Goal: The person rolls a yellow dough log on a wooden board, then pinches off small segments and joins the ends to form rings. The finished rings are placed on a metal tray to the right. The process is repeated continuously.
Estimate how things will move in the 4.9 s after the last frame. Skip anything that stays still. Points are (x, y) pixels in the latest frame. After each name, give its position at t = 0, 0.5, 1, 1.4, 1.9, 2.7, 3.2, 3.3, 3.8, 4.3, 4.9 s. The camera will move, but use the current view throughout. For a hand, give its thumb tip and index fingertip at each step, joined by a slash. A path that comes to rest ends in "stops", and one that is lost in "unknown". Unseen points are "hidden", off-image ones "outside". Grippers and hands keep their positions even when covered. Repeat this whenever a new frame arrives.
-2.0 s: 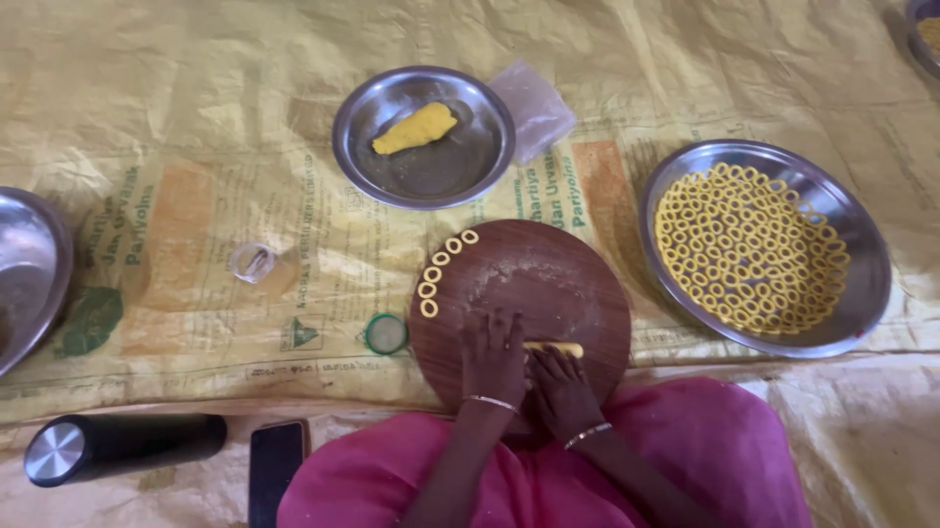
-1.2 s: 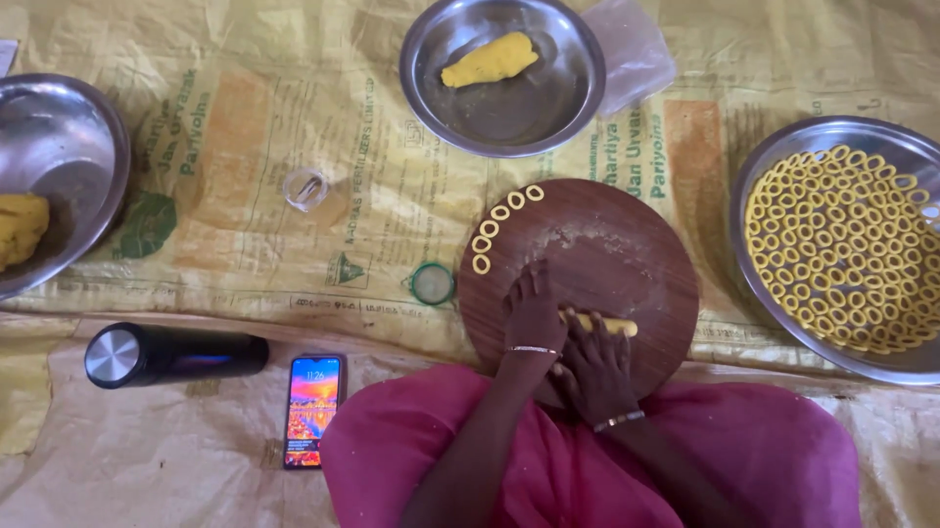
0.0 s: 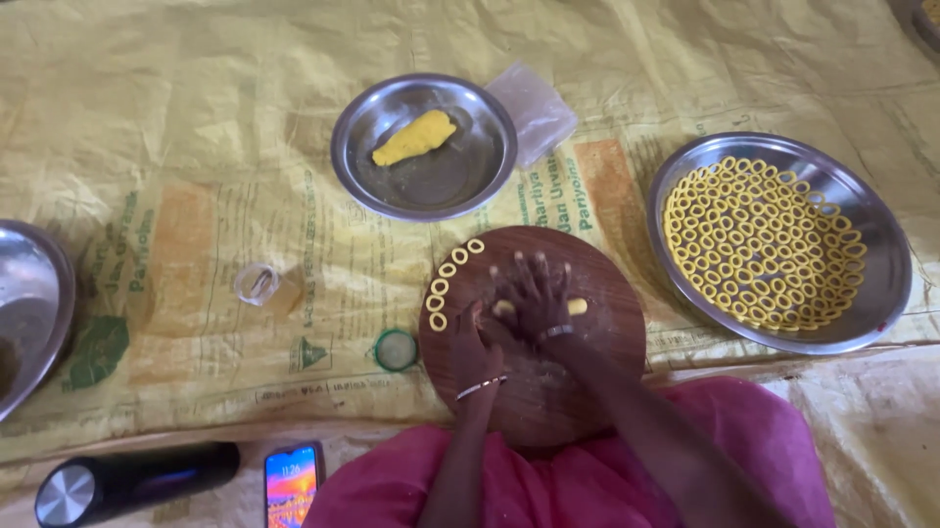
thin yellow dough log: (540, 308) (541, 349) (535, 305) (541, 351) (537, 298) (538, 321) (547, 334) (550, 342) (542, 300) (538, 328) (538, 337)
left hand: (483, 333)/(478, 298) (477, 332)/(472, 298) (475, 334)/(469, 299) (472, 321)/(470, 296) (481, 321)/(475, 298) (485, 317)/(482, 297) (484, 318)/(481, 299) (483, 319)/(482, 299) (485, 318)/(482, 300) (515, 346)/(509, 319) (505, 347)/(502, 323)
right hand: (498, 309)/(496, 271) (523, 373)/(515, 340) (489, 309)/(491, 271) (528, 388)/(522, 360) (528, 276)/(533, 239) (542, 334)/(553, 295) (556, 357)/(567, 314) (573, 365)/(577, 326) (508, 328)/(510, 286) (562, 340)/(555, 303) (569, 339)/(561, 304)

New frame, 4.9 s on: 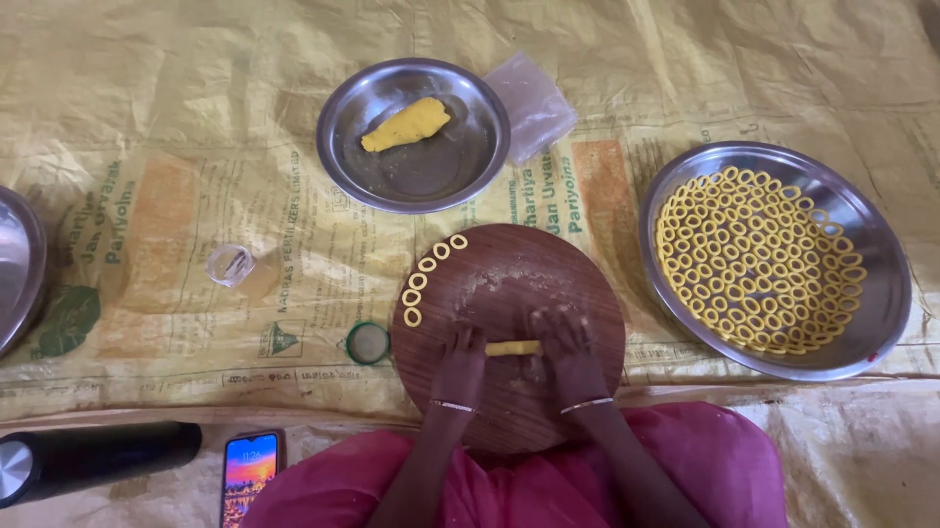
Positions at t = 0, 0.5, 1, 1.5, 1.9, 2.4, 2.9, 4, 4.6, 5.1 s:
thin yellow dough log: (515, 348) (530, 319) (530, 325) (522, 354) (526, 328) (525, 325) (520, 348) (522, 349) (530, 342) (533, 343)
left hand: (482, 355)/(481, 331) (526, 337)/(475, 287) (532, 349)/(482, 299) (545, 407)/(498, 346) (540, 351)/(510, 298) (547, 340)/(510, 292) (559, 378)/(529, 328) (564, 402)/(541, 343) (540, 375)/(524, 323) (525, 340)/(479, 293)
right hand: (546, 353)/(540, 316) (565, 323)/(576, 293) (556, 323)/(570, 294) (560, 319)/(578, 291) (564, 319)/(587, 293) (564, 317)/(586, 294) (572, 313)/(593, 294) (587, 310)/(600, 296) (546, 321)/(570, 290) (542, 323)/(569, 292)

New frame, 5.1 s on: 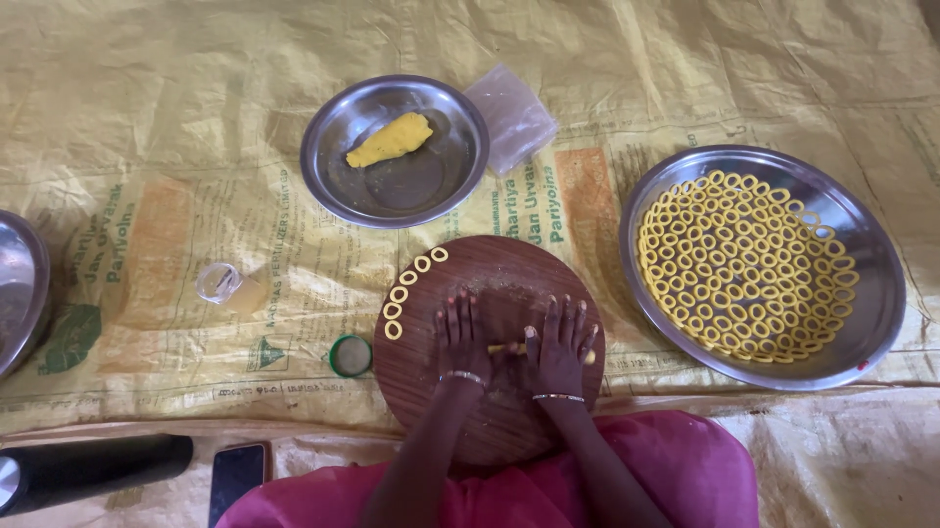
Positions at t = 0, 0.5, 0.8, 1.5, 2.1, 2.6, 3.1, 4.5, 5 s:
thin yellow dough log: (521, 349) (524, 375) (523, 361) (520, 345) (539, 322) (502, 335) (510, 314) (512, 329) (515, 341)
left hand: (514, 346)/(468, 299) (513, 384)/(465, 336) (512, 364)/(460, 321) (510, 378)/(496, 344) (535, 321)/(526, 301) (484, 355)/(472, 329) (531, 319)/(477, 279) (553, 357)/(522, 301) (561, 393)/(545, 332)
right hand: (529, 330)/(557, 297) (532, 328)/(553, 299) (532, 329)/(556, 299) (586, 328)/(587, 302) (610, 324)/(618, 297) (536, 333)/(538, 298) (561, 325)/(568, 297) (579, 313)/(591, 296) (586, 312)/(600, 295)

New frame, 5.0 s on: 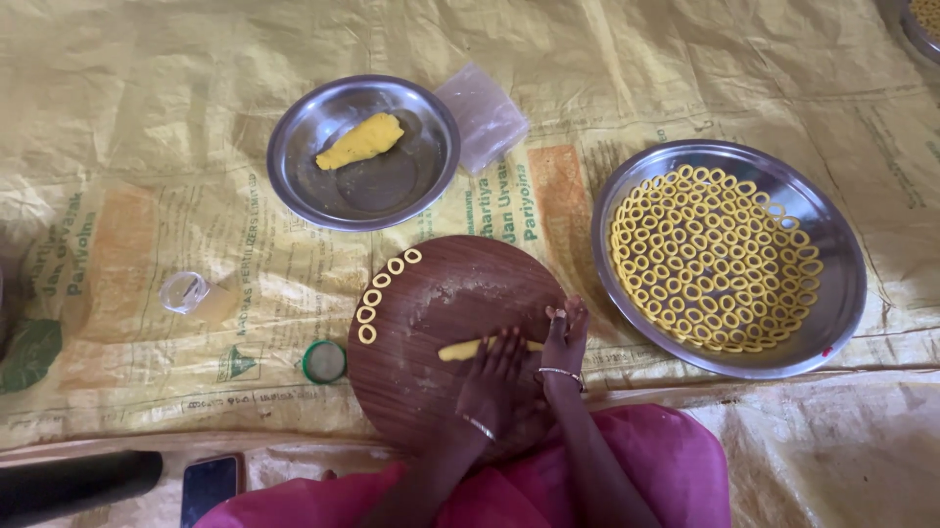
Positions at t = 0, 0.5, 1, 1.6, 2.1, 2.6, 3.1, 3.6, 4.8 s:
thin yellow dough log: (491, 346) (493, 327) (488, 356) (484, 352) (486, 330) (491, 351) (491, 362) (492, 338) (484, 370)
left hand: (538, 396)/(520, 336) (546, 343)/(535, 297) (540, 358)/(545, 338) (533, 366)/(500, 326) (535, 336)/(522, 290) (525, 371)/(486, 321) (529, 393)/(497, 335) (428, 378)/(406, 347) (419, 349)/(410, 333)
right hand: (560, 314)/(573, 296) (570, 315)/(584, 299) (582, 311)/(590, 297) (581, 309)/(584, 295) (578, 310)/(580, 298) (577, 310)/(576, 298) (571, 308)/(573, 295) (451, 344)/(461, 305) (448, 394)/(443, 353)

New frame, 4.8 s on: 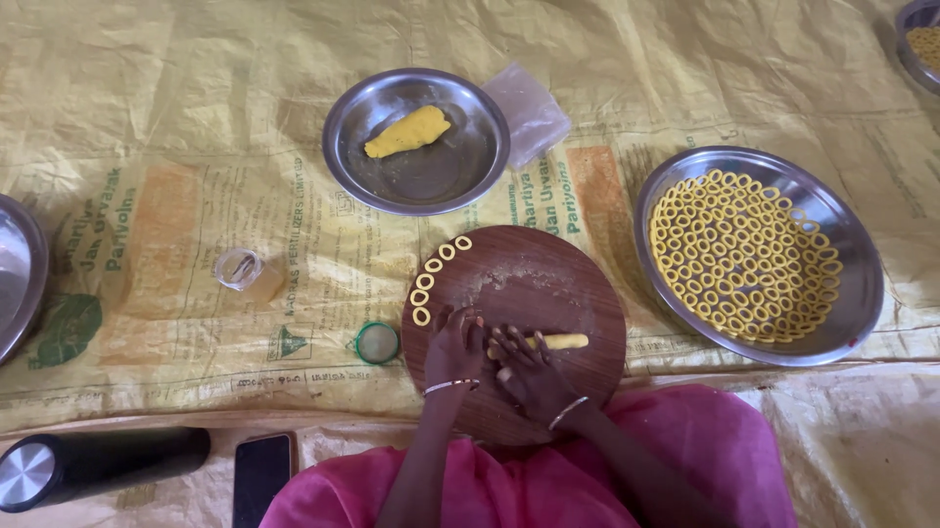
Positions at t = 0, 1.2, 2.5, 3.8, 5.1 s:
thin yellow dough log: (538, 343) (535, 327) (541, 338) (539, 316) (542, 321)
right hand: (504, 366)/(496, 328) (482, 365)/(482, 327) (477, 393)/(481, 350) (488, 346)/(486, 310) (491, 352)/(495, 310)

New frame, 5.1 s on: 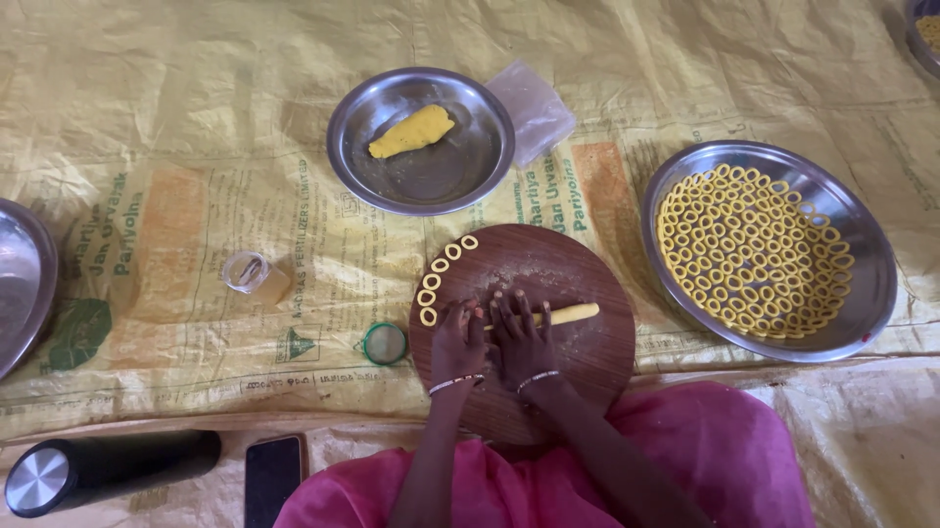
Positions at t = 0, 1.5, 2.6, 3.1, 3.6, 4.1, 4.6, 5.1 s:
thin yellow dough log: (542, 318) (546, 321) (549, 318) (553, 314) (559, 333) (560, 336) (562, 334) (560, 319)
right hand: (492, 350)/(494, 308) (496, 356)/(504, 313) (500, 350)/(513, 307) (503, 338)/(518, 296) (514, 372)/(527, 328) (510, 382)/(526, 333) (515, 377)/(529, 329) (512, 344)/(527, 300)

